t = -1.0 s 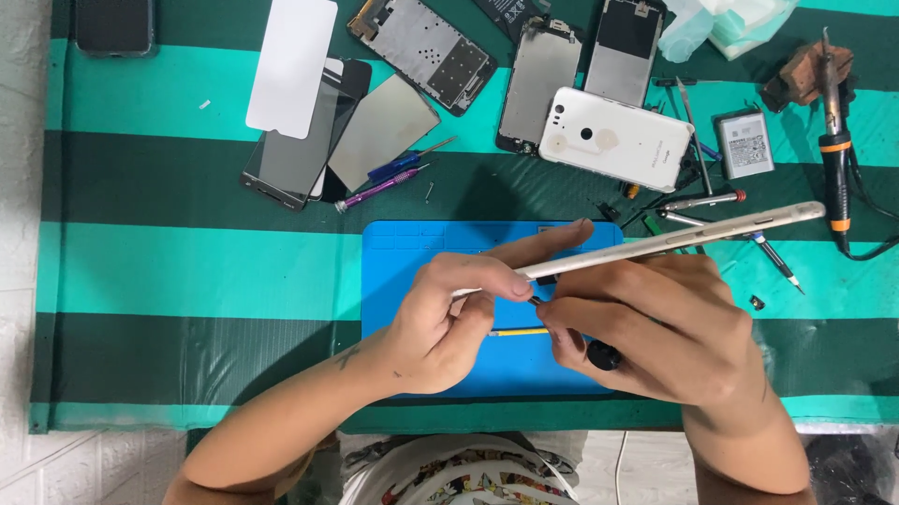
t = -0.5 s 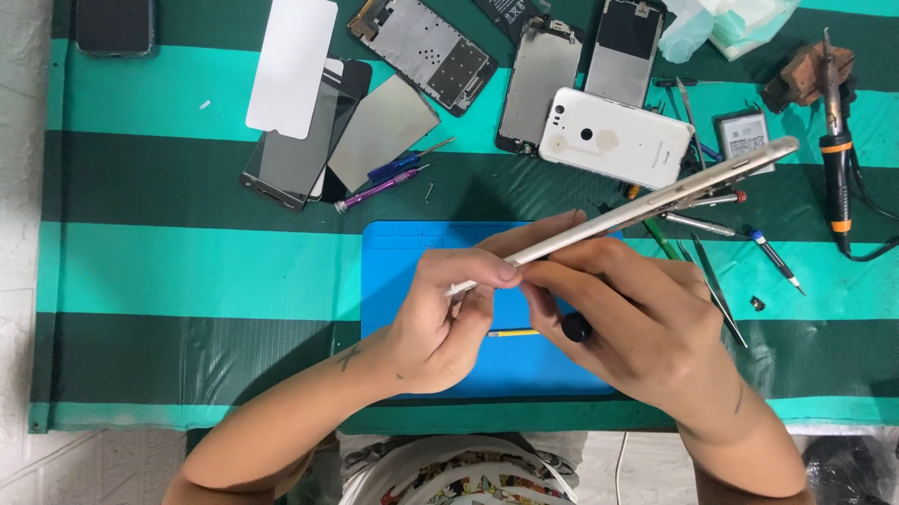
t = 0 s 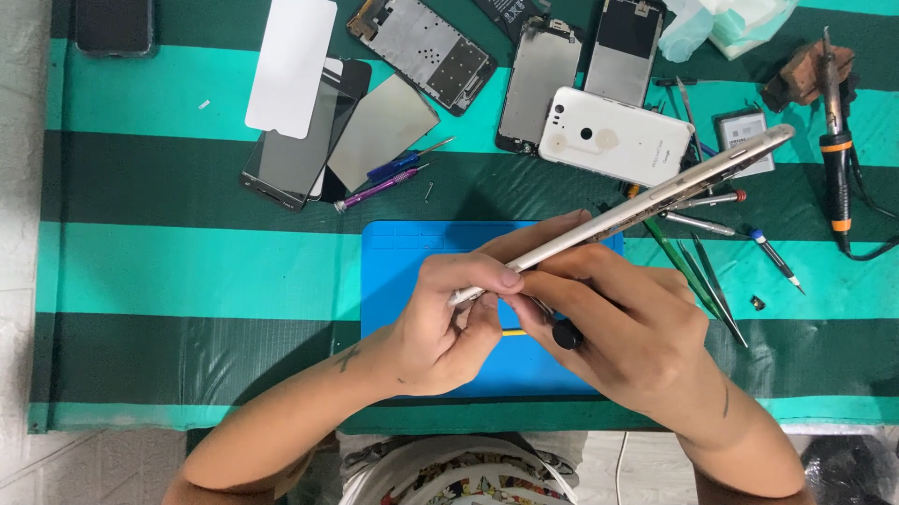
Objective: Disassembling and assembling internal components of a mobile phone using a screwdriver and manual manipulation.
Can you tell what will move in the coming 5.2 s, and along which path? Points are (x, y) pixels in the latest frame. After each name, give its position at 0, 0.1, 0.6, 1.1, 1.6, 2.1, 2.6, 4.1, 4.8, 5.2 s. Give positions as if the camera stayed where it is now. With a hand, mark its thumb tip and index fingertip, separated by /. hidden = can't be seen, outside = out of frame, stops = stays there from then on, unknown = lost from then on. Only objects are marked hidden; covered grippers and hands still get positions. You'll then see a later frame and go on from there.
opened rose-gold iPhone housing: (624, 213) (622, 213) (624, 218) (624, 219) (625, 221) (622, 217) (624, 213) (630, 237) (626, 227) (626, 230)

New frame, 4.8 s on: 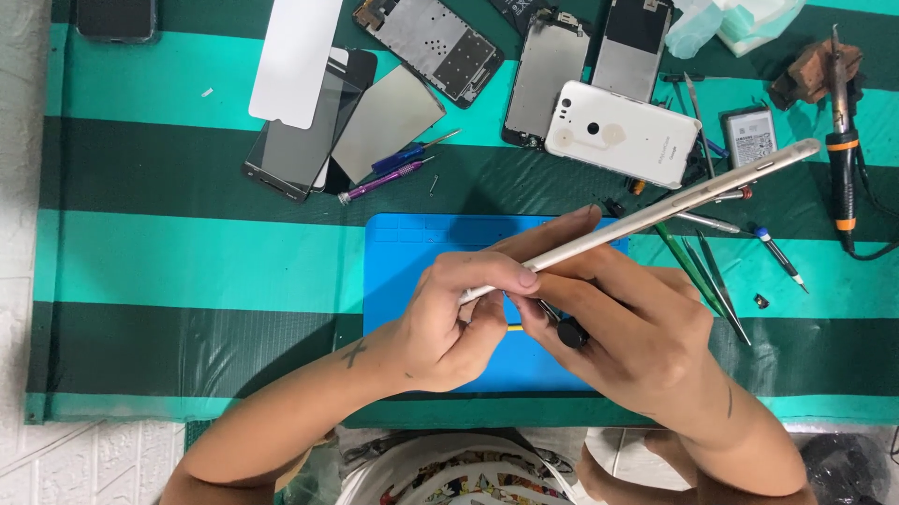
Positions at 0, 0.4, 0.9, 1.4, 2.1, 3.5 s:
opened rose-gold iPhone housing: (641, 220) (642, 222) (644, 226) (645, 230) (650, 247) (583, 174)
precision screwdriver with black cap: (559, 321) (561, 321) (563, 321) (559, 322) (551, 324) (590, 262)
left hand: (513, 294)/(532, 289) (513, 308)/(533, 290) (521, 302)/(540, 294) (512, 309)/(537, 293) (497, 302)/(532, 305) (488, 254)/(497, 192)
right hand: (523, 294)/(526, 288) (524, 299)/(524, 292) (528, 299)/(528, 289) (523, 304)/(525, 288) (520, 306)/(530, 292) (556, 248)/(541, 229)

